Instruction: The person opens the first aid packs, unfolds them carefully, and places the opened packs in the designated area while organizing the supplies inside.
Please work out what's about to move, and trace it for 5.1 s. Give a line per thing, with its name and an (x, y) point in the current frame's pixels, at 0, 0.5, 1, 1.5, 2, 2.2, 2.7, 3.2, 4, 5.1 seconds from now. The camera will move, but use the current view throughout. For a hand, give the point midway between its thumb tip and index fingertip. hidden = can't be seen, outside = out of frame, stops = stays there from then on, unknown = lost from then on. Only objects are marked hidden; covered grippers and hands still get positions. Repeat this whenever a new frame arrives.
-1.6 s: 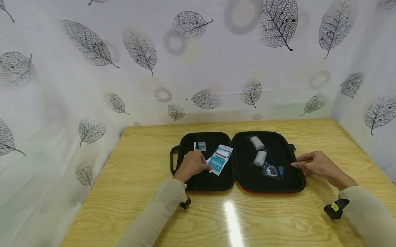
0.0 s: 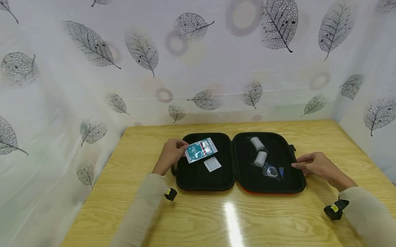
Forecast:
teal and white first aid packet: (200, 150) (182, 148) (180, 153) (185, 155) (184, 156) (184, 157) (189, 157) (192, 158) (200, 160) (207, 162)
left hand: (187, 146) (170, 142) (170, 143) (177, 146) (176, 146) (176, 147) (181, 147) (184, 148) (191, 150) (196, 152)

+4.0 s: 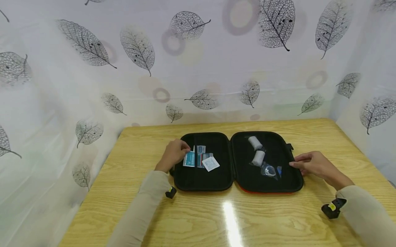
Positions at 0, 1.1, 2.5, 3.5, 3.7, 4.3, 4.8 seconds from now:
teal and white first aid packet: (197, 160) (205, 162) stops
small white square packet: (210, 163) (210, 163) (212, 164) (201, 160) (191, 164) (186, 172) (193, 176)
left hand: (189, 150) (193, 152) (207, 164) (194, 158) (184, 162) (181, 166) (188, 170)

